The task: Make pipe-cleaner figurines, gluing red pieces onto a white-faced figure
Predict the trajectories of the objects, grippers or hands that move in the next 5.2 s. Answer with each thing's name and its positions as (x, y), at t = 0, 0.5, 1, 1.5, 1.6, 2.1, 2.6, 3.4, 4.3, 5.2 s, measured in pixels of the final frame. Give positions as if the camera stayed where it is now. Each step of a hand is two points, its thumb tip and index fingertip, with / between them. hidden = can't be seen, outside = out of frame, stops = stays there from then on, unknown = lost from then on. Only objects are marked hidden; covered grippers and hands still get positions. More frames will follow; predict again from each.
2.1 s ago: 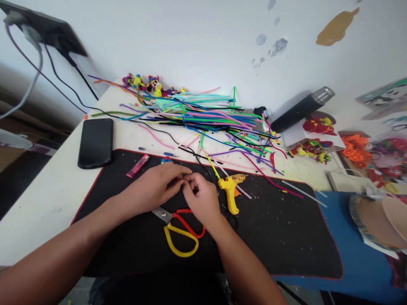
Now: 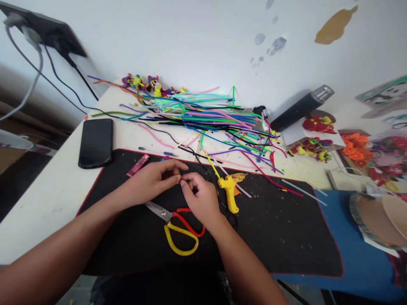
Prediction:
small red pipe-cleaner piece: (181, 177) (182, 177) (182, 176) (183, 177) (182, 177) (182, 177) (183, 177) (188, 179) (188, 182) hidden
left hand: (184, 176)/(188, 171) (184, 179)/(188, 171) (184, 177)/(187, 174) (185, 177)/(186, 176) (185, 177)/(187, 177) (183, 179)/(187, 178) (184, 177)/(187, 176) (184, 178)/(187, 180) (187, 179)/(189, 178) (187, 184)/(188, 188)
right hand: (183, 181)/(180, 182) (184, 181)/(182, 181) (184, 181)/(182, 182) (183, 181)/(182, 183) (183, 182)/(182, 183) (185, 181)/(182, 184) (187, 180)/(185, 183) (197, 174)/(192, 175) stops

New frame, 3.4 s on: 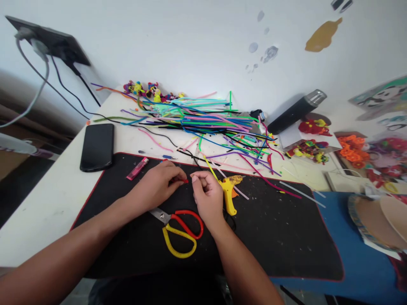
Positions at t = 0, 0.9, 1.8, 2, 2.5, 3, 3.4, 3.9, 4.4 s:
left hand: (182, 181)/(185, 182) (185, 181)/(187, 181) (185, 186)/(187, 190) (185, 184)/(188, 186) (185, 181)/(187, 183) (191, 184)/(186, 183) (187, 182)/(187, 187) (191, 185)/(186, 183) (190, 185)/(188, 186)

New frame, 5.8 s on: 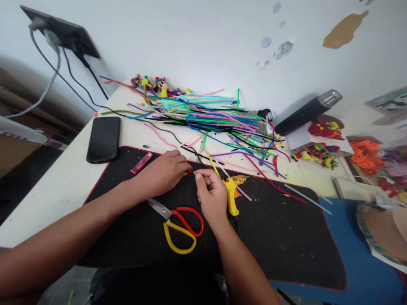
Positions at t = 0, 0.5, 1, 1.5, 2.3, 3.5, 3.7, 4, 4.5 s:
left hand: (188, 171)/(191, 172) (191, 171)/(188, 174) (190, 172)/(187, 174) (189, 172)/(187, 175) (189, 172)/(187, 175) (188, 173)/(186, 176) (184, 165)/(182, 169) (203, 165)/(196, 168) (236, 193)/(222, 182)
right hand: (197, 173)/(194, 175) (199, 174)/(194, 175) (199, 175)/(195, 176) (195, 185)/(190, 184) (195, 184)/(188, 183) (196, 183)/(189, 181) (195, 183)/(189, 181) (195, 184)/(189, 181) (192, 185)/(190, 183)

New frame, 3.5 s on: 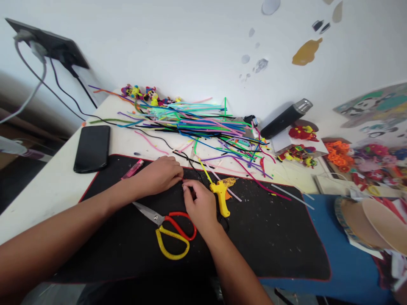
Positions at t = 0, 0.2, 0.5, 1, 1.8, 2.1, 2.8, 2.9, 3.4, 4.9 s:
yellow hot glue gun: (221, 191) (221, 191) (221, 191) (225, 193) (239, 197) (240, 177) (177, 145) (167, 141) (171, 173) (153, 170)
pale pink pipe cleaner: (231, 192) (231, 192) (231, 192) (231, 192) (245, 203) (251, 181) (179, 124) (168, 115) (191, 180) (220, 158)
left hand: (180, 178)/(178, 181) (176, 171)/(174, 175) (193, 169)/(187, 172) (226, 195)/(213, 185) (233, 204)/(233, 191) (240, 181)/(235, 176) (185, 143)/(182, 145) (175, 139)/(171, 141) (180, 170)/(177, 168) (159, 168)/(159, 167)
right hand: (187, 187)/(181, 186) (187, 188)/(181, 186) (186, 188)/(180, 186) (184, 189)/(182, 188) (184, 192)/(185, 177) (184, 190)/(181, 187) (195, 186)/(194, 188) (196, 187)/(194, 189) (199, 192)/(195, 194) (225, 180)/(223, 182)

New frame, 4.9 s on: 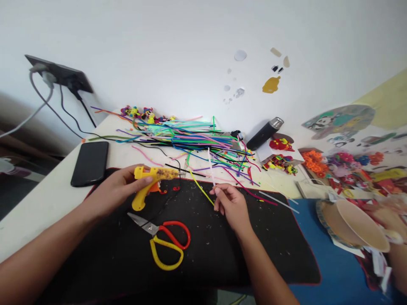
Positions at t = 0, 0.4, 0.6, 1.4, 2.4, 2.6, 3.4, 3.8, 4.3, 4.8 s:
yellow hot glue gun: (151, 178) (163, 194) (151, 181) (150, 198) (137, 193) (138, 192) (135, 187) (142, 194) (159, 208) (184, 174)
pale pink pipe cleaner: (211, 168) (232, 176) (232, 176) (223, 179) stops
left hand: (156, 177)/(156, 177) (166, 199)/(165, 196) (157, 184)/(161, 188) (158, 208)/(166, 215) (146, 197)/(156, 197) (146, 197)/(157, 197) (148, 193)/(153, 201) (153, 200)/(158, 206) (167, 215)/(175, 223) (195, 182)/(203, 193)
right hand: (215, 186)/(213, 189) (229, 185)/(227, 187) (235, 186)/(233, 187) (204, 195)/(201, 197) (172, 192)/(168, 193) (171, 194)/(168, 194) (167, 198)/(163, 199) (177, 189)/(172, 191) (181, 190)/(178, 192) (172, 211)/(169, 215)

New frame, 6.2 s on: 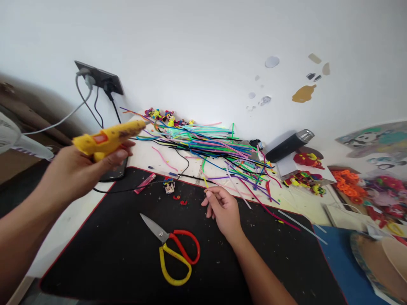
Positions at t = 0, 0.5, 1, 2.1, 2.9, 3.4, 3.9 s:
yellow hot glue gun: (107, 141) (100, 140) (94, 138) (158, 213) stops
right hand: (207, 191)/(205, 193) (204, 199)/(202, 200) (202, 199)/(200, 201) stops

